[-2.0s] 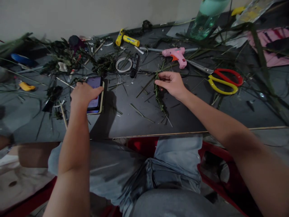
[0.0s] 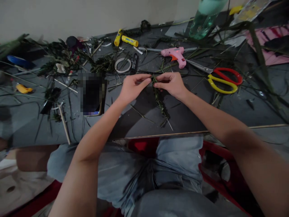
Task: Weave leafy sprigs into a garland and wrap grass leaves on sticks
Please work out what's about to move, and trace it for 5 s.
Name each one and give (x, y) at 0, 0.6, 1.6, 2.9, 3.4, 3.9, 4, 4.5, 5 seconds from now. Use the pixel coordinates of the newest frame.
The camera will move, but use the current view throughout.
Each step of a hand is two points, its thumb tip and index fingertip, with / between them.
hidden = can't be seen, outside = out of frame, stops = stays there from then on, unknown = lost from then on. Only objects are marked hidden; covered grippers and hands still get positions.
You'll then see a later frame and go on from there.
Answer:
woven green leaf garland on a thin stick: (160, 102) (157, 102) (148, 99) (143, 99) (143, 101) (144, 103) (144, 103) (148, 92) (148, 90)
left hand: (150, 79)/(149, 77) (154, 78)/(154, 79) (161, 82)/(155, 87) (152, 78)/(152, 79) (155, 84)/(154, 86) (159, 91)/(156, 91) (157, 89)/(156, 91) (151, 87)/(154, 87) (152, 87)/(155, 83)
right hand: (151, 86)/(155, 82) (152, 79)/(156, 83) (154, 88)/(161, 85) (154, 79)/(156, 88) (157, 90)/(154, 89) (152, 87)/(156, 85) (152, 86)/(156, 85) (153, 80)/(159, 87) (154, 80)/(155, 82)

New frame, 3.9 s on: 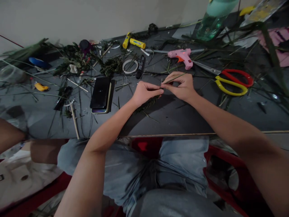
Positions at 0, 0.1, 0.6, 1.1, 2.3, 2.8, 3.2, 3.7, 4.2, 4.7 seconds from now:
woven green leaf garland on a thin stick: (149, 102) (149, 102) (154, 92) (154, 90) (156, 87) (153, 95) (153, 95) (153, 98) (149, 99) (157, 114)
left hand: (165, 91)/(162, 91) (163, 89)/(162, 91) (157, 87)/(160, 87) (158, 87)/(161, 83) (159, 85)/(160, 79) (162, 88)/(163, 89) (163, 88)/(163, 90) (165, 89)/(162, 93) (163, 88)/(161, 91) (170, 87)/(170, 93)
right hand: (159, 86)/(162, 85) (158, 85)/(163, 85) (160, 80)/(165, 87) (161, 80)/(161, 82) (160, 82)/(160, 81) (158, 85)/(161, 84) (160, 85)/(163, 78) (158, 85)/(164, 84) (169, 74)/(170, 65) (166, 76)/(163, 72)

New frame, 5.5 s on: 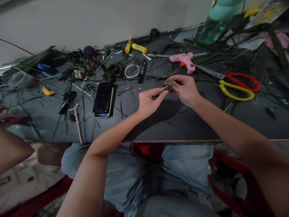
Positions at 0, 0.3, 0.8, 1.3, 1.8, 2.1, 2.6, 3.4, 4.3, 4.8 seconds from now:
woven green leaf garland on a thin stick: (158, 98) (157, 97) (155, 97) (153, 98) (157, 101) (156, 101) (153, 108) (151, 104) (153, 97) (152, 103)
left hand: (169, 91)/(169, 89) (167, 92)/(168, 91) (163, 89)/(165, 88) (161, 87)/(163, 85) (164, 88)/(165, 90) (163, 88)/(165, 91) (166, 91)/(167, 93) (163, 87)/(163, 85) (161, 86)/(159, 78) (164, 89)/(165, 87)
right hand: (168, 81)/(167, 83) (164, 86)/(165, 86) (161, 87)/(162, 79) (162, 88)/(159, 86) (163, 82)/(165, 85) (160, 87)/(165, 88) (163, 88)/(165, 90) (163, 85)/(166, 82) (164, 88)/(162, 75) (163, 87)/(162, 83)

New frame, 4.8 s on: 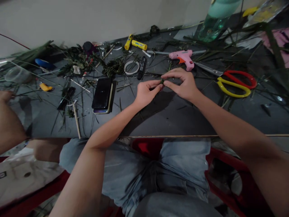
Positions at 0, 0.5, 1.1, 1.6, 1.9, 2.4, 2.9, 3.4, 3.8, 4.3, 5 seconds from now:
woven green leaf garland on a thin stick: (151, 99) (153, 95) (150, 102) (152, 101) (152, 101) (153, 99) (151, 100) (161, 101) (161, 103) (160, 107) (160, 103)
left hand: (163, 85)/(164, 83) (164, 85)/(164, 79) (161, 81)/(162, 80) (165, 86)/(163, 81) (165, 88)/(165, 81) (159, 78)/(164, 81) (161, 82)/(162, 82) (162, 88)/(164, 86) (161, 86)/(160, 83) stops
right hand: (163, 83)/(161, 79) (162, 81)/(163, 81) (160, 84)/(163, 85) (162, 83)/(162, 82) (162, 85)/(163, 85) (162, 83)/(163, 85) (161, 84)/(161, 78) (164, 80)/(166, 63) (162, 81)/(163, 77) (155, 92)/(162, 90) (162, 79)/(161, 78)

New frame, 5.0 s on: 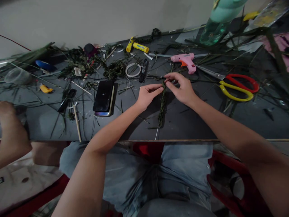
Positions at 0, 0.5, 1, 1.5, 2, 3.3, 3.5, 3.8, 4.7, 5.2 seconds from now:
woven green leaf garland on a thin stick: (163, 107) (159, 109) (156, 110) (156, 110) (155, 108) (159, 106) (160, 107) (160, 102) (161, 105) (162, 106)
left hand: (164, 89)/(163, 86) (165, 88)/(162, 89) (164, 85)/(162, 87) (161, 84)/(162, 87) (161, 86)/(162, 87) (164, 89)/(160, 87) (164, 89)/(158, 85) (160, 84)/(161, 83) (162, 85)/(159, 86) (163, 84)/(161, 84)
right hand: (164, 83)/(163, 81) (162, 88)/(164, 88) (161, 88)/(164, 92) (161, 90)/(163, 92) (160, 90)/(162, 92) (159, 90)/(164, 92) (160, 88)/(162, 89) (160, 86)/(160, 87) (162, 91)/(160, 88) (164, 93)/(161, 81)

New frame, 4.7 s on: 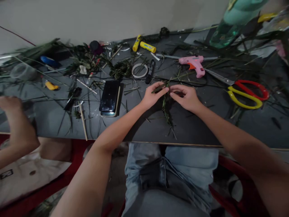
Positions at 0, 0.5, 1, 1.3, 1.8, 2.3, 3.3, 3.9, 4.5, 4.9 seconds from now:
woven green leaf garland on a thin stick: (166, 108) (168, 109) (163, 110) (166, 112) (168, 111) (171, 111) (177, 110) (178, 111) (178, 109) (179, 108)
left hand: (169, 89)/(165, 90) (170, 89)/(167, 88) (170, 95)/(166, 91) (170, 93)/(168, 90) (173, 95)/(169, 95) (167, 86)/(169, 89) (173, 92)/(171, 91) (173, 95)/(173, 90) (173, 93)/(171, 89) (173, 94)/(170, 93)
right hand: (168, 95)/(166, 91) (170, 97)/(167, 84) (168, 98)/(165, 94) (171, 96)/(170, 93) (173, 95)/(171, 93) (173, 95)/(171, 92) (172, 92)/(174, 91) (173, 91)/(174, 91) (172, 91)/(174, 91) (172, 92)/(173, 93)

